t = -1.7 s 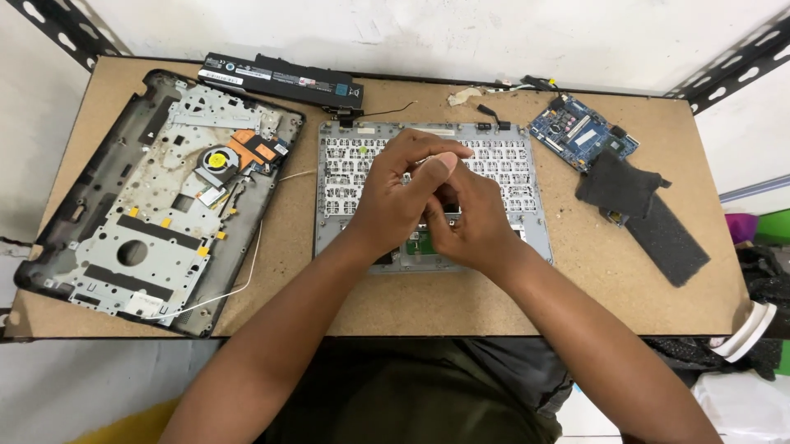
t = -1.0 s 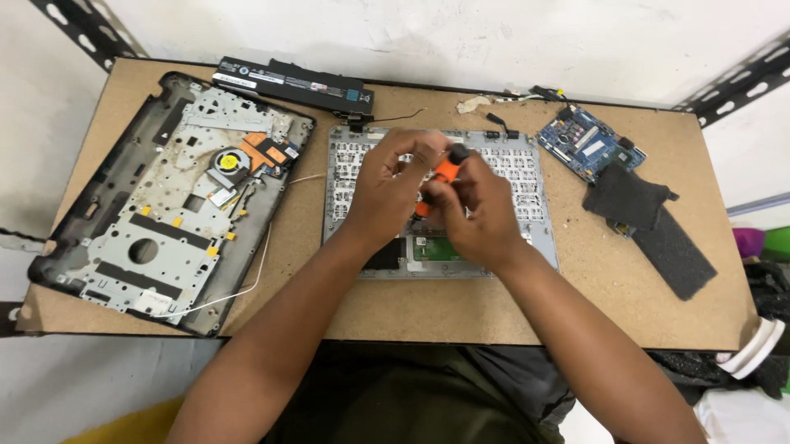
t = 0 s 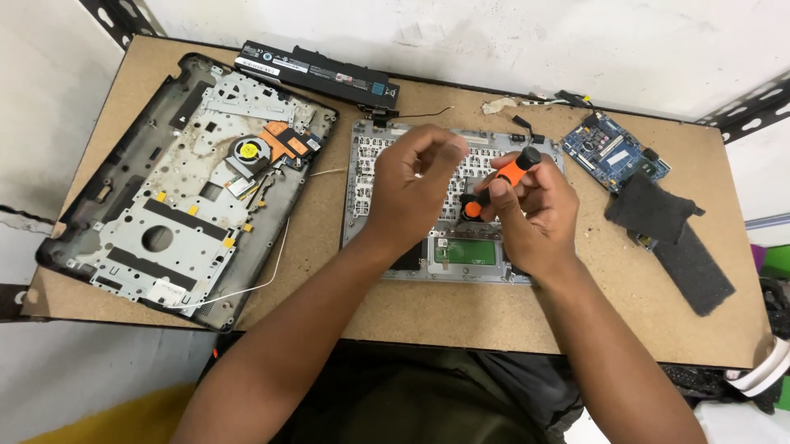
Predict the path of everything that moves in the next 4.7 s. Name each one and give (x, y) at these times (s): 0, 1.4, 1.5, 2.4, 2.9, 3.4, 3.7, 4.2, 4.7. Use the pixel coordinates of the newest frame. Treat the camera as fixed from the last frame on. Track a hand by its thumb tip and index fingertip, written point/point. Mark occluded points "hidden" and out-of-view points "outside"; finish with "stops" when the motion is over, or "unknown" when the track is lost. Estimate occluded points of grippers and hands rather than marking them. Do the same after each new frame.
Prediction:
orange and black screwdriver: (501, 183) (490, 198) (492, 198) hidden hidden hidden hidden (493, 209) (492, 208)
left hand: (460, 140)/(468, 152) (503, 168)/(510, 158) (508, 170)/(514, 160) (514, 178)/(520, 167) (513, 183)/(519, 175) (512, 182)/(521, 175) (511, 179)/(519, 174) (515, 182)/(518, 174) (516, 179)/(511, 172)
right hand: (496, 179)/(497, 164) (484, 203)/(477, 196) (484, 206)/(475, 200) (472, 206)/(471, 199) (476, 206)/(470, 190) (473, 207)/(466, 196) (472, 201)/(468, 198) (476, 199)/(476, 187) (463, 202)/(470, 194)

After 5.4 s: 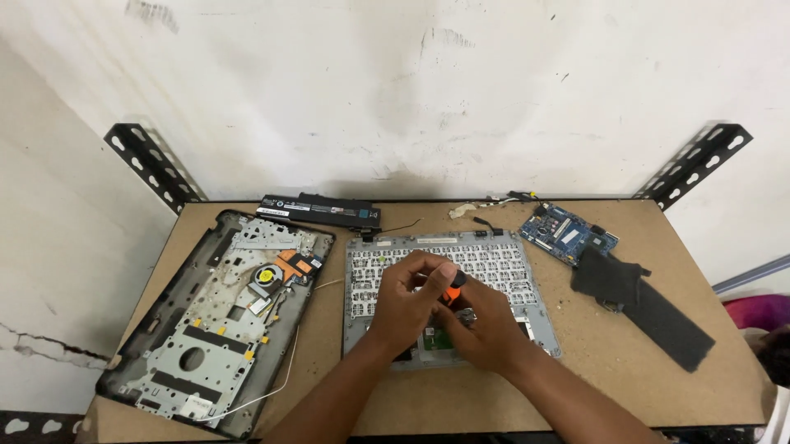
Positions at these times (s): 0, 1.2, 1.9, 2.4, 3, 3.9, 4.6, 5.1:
orange and black screwdriver: (451, 294) (449, 294) (449, 287) (443, 285) (440, 289) hidden (433, 294) (432, 293)
left hand: (451, 267)/(456, 275) (447, 267)/(449, 277) (442, 258)/(445, 262) (448, 265)/(450, 263) (445, 266)/(447, 265) (440, 271)/(451, 274) (440, 268)/(452, 277) (439, 267)/(446, 274)
right hand: (436, 306)/(432, 300) (431, 310)/(428, 305) (426, 307)/(424, 308) (425, 306)/(413, 295) (427, 305)/(420, 303) (437, 314)/(423, 304) (420, 304)/(412, 306) (416, 307)/(415, 310)

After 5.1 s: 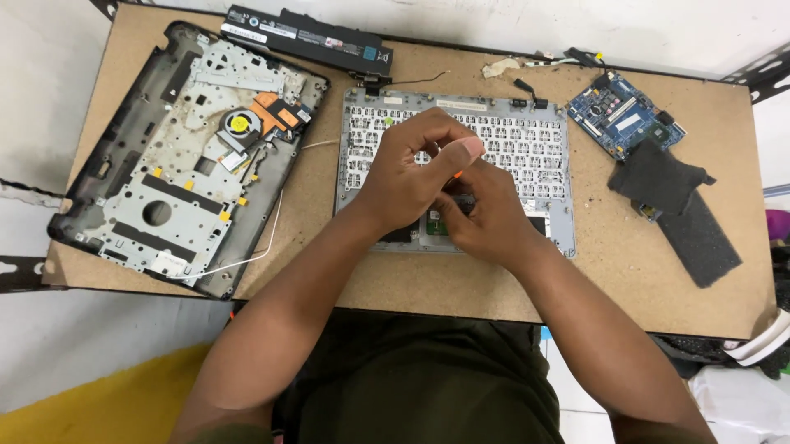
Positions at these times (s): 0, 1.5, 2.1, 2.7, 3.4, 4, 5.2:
left hand: (476, 142)/(481, 152) (478, 138)/(484, 175) (484, 136)/(484, 174) (503, 140)/(516, 164) (481, 109)/(491, 144) (481, 109)/(486, 137) (485, 111)/(489, 147)
right hand: (432, 188)/(429, 192) (430, 195)/(432, 177) (431, 189)/(441, 185) (450, 191)/(451, 189) (442, 180)/(438, 179) (440, 157)/(452, 173) (446, 174)/(465, 196)

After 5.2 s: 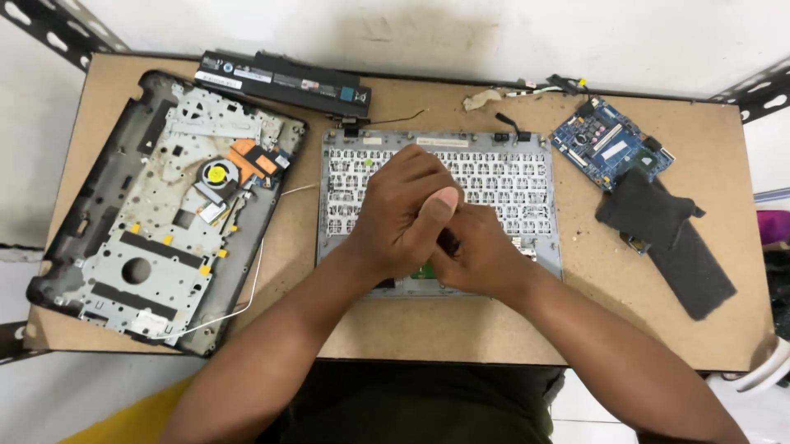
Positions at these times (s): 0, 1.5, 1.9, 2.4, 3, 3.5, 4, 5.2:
orange and black screwdriver: hidden (488, 179) (524, 150) (515, 151) (503, 153) (504, 153) (509, 151) (495, 158)
flat silver metal bracket: (212, 125) (212, 125) (212, 125) (237, 123) (226, 114) (375, 179) (443, 255) (469, 279)
left hand: (449, 190)/(461, 214) (463, 179)/(476, 179) (415, 157)/(413, 141) (228, 138)/(256, 114) (241, 132)/(237, 126) (384, 200)/(400, 196) (442, 265)/(452, 268) (463, 297)/(460, 275)
right hand: (423, 231)/(443, 253) (469, 194)/(470, 180) (514, 161)/(508, 173) (508, 163)/(499, 171) (496, 166)/(493, 175) (493, 169)/(493, 172) (494, 163)/(503, 172) (480, 172)/(486, 175)

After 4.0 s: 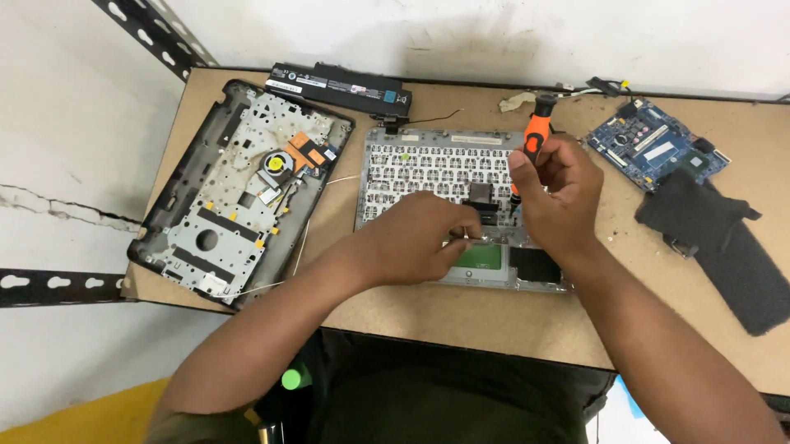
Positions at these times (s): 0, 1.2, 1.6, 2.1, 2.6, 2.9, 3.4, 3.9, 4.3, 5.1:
orange and black screwdriver: (533, 141) (518, 146) stops
flat silver metal bracket: (467, 241) (494, 269) (493, 272) (495, 275) (494, 277) (496, 278) (467, 274) stops
left hand: (461, 243)/(471, 247) (483, 280)/(482, 261) (482, 280)/(479, 268) (485, 281)/(483, 274) (485, 281)/(484, 272) (482, 284)/(483, 273) (491, 333)/(510, 293) (505, 353)/(506, 301) stops
right hand: (518, 152)/(528, 162) (502, 158)/(510, 163) (503, 157)/(507, 160) (500, 158)/(504, 159) (501, 160)/(506, 161) (499, 161)/(505, 161) (494, 163)/(504, 171) stops

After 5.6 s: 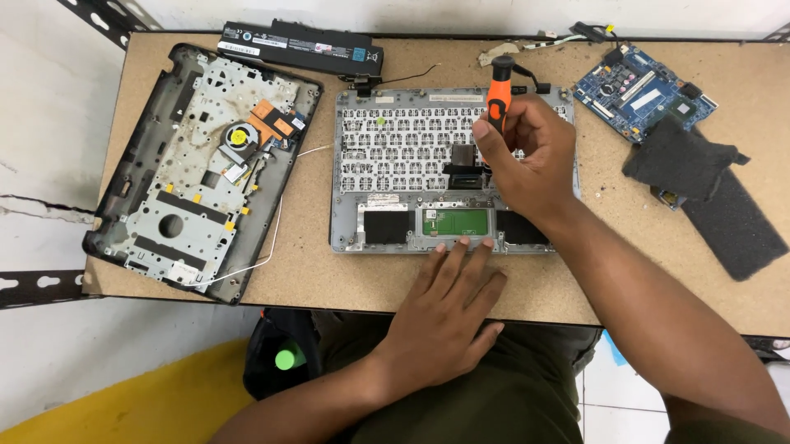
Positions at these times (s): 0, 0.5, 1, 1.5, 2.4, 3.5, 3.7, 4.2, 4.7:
orange and black screwdriver: (499, 105) (431, 205) (413, 212) (412, 213) (428, 224) (436, 218) (440, 218) (440, 210) (445, 220)
flat silver metal bracket: (456, 244) hidden hidden hidden hidden (436, 260) (443, 271) (441, 279) (436, 276)
left hand: (505, 325)/(502, 274) (493, 317)/(503, 274) (484, 310)/(499, 272) (482, 309)/(496, 273) (484, 315)/(496, 284) (447, 278)/(432, 269) (444, 273)/(443, 286) (435, 264)/(438, 289) (432, 267)/(443, 277)
right hand: (479, 123)/(487, 128) (441, 219)/(438, 217) (410, 228)/(419, 226) (413, 230)/(431, 229) (431, 240)/(431, 241) (420, 257)/(435, 252) (422, 266)/(435, 260) (420, 234)/(457, 248) (421, 243)/(435, 255)

